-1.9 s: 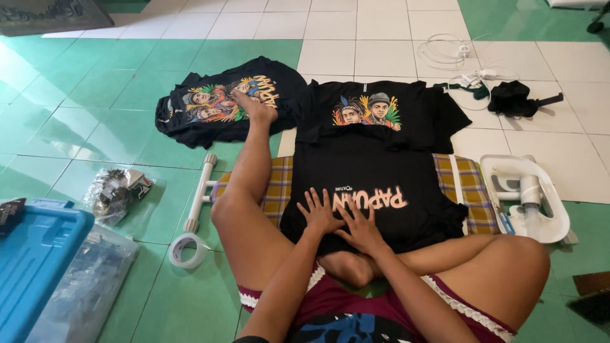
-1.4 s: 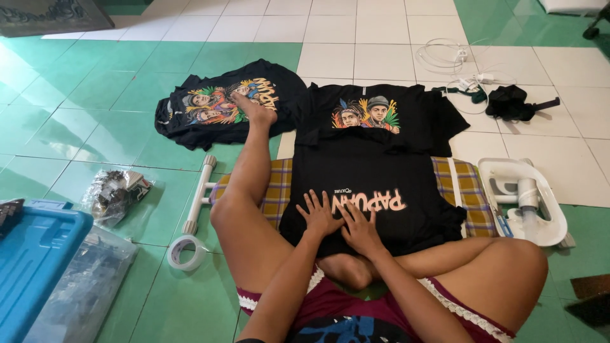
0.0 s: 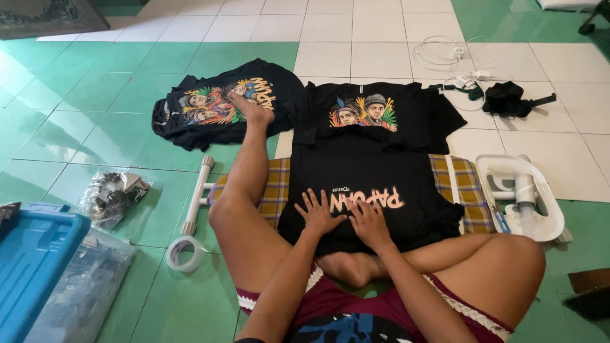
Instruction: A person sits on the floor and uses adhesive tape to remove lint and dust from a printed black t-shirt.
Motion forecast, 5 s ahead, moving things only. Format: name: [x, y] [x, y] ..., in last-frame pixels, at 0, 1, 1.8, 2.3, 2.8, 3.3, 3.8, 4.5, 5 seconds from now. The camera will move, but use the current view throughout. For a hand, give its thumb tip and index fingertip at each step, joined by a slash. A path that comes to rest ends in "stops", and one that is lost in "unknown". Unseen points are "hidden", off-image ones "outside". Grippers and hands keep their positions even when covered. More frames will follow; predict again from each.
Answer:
left hand: [345, 218]/[322, 193] [347, 219]/[326, 187] [353, 224]/[342, 197] stops
right hand: [350, 216]/[350, 201] [358, 214]/[358, 195] [382, 207]/[389, 194] [360, 212]/[364, 197] [359, 214]/[361, 199] [356, 215]/[359, 193] [352, 216]/[358, 194] [348, 215]/[351, 195] [356, 212]/[360, 193]

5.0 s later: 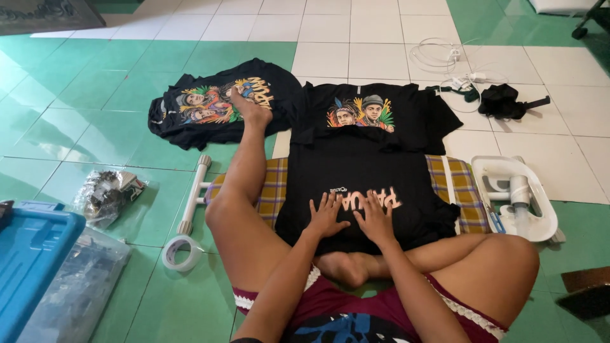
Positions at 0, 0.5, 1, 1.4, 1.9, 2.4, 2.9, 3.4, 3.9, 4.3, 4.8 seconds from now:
right hand: [354, 210]/[358, 191] [355, 211]/[358, 196] [355, 209]/[360, 190] [345, 215]/[349, 195] [350, 213]/[353, 191] [351, 215]/[355, 193] [353, 215]/[355, 196] [349, 215]/[351, 200] stops

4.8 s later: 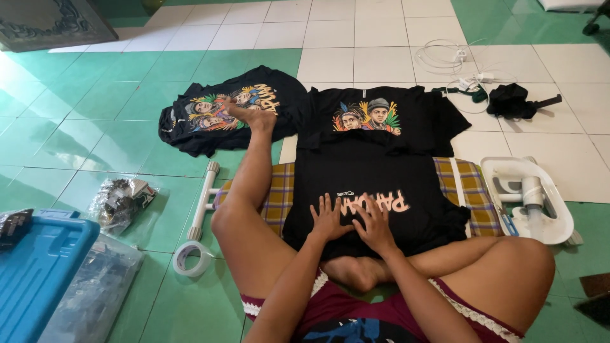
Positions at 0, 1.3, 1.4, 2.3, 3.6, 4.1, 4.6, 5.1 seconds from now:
right hand: [353, 220]/[353, 205] [360, 217]/[363, 200] [358, 220]/[363, 202] [373, 214]/[382, 194] [373, 213]/[390, 197] stops

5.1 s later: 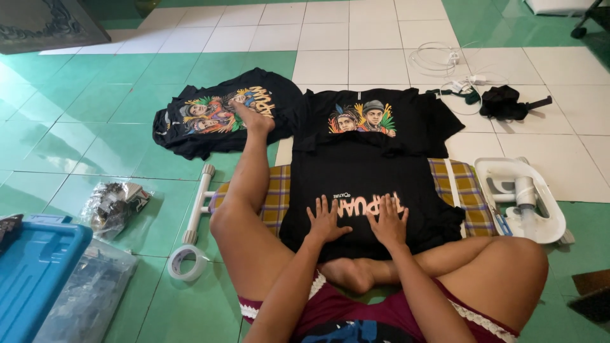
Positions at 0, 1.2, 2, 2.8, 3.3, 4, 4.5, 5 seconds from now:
right hand: [368, 212]/[383, 197] [373, 209]/[389, 190] [367, 212]/[380, 193] [359, 211]/[371, 189] [353, 216]/[364, 192] [349, 222]/[356, 199] [344, 222]/[349, 201] [344, 225]/[348, 203]

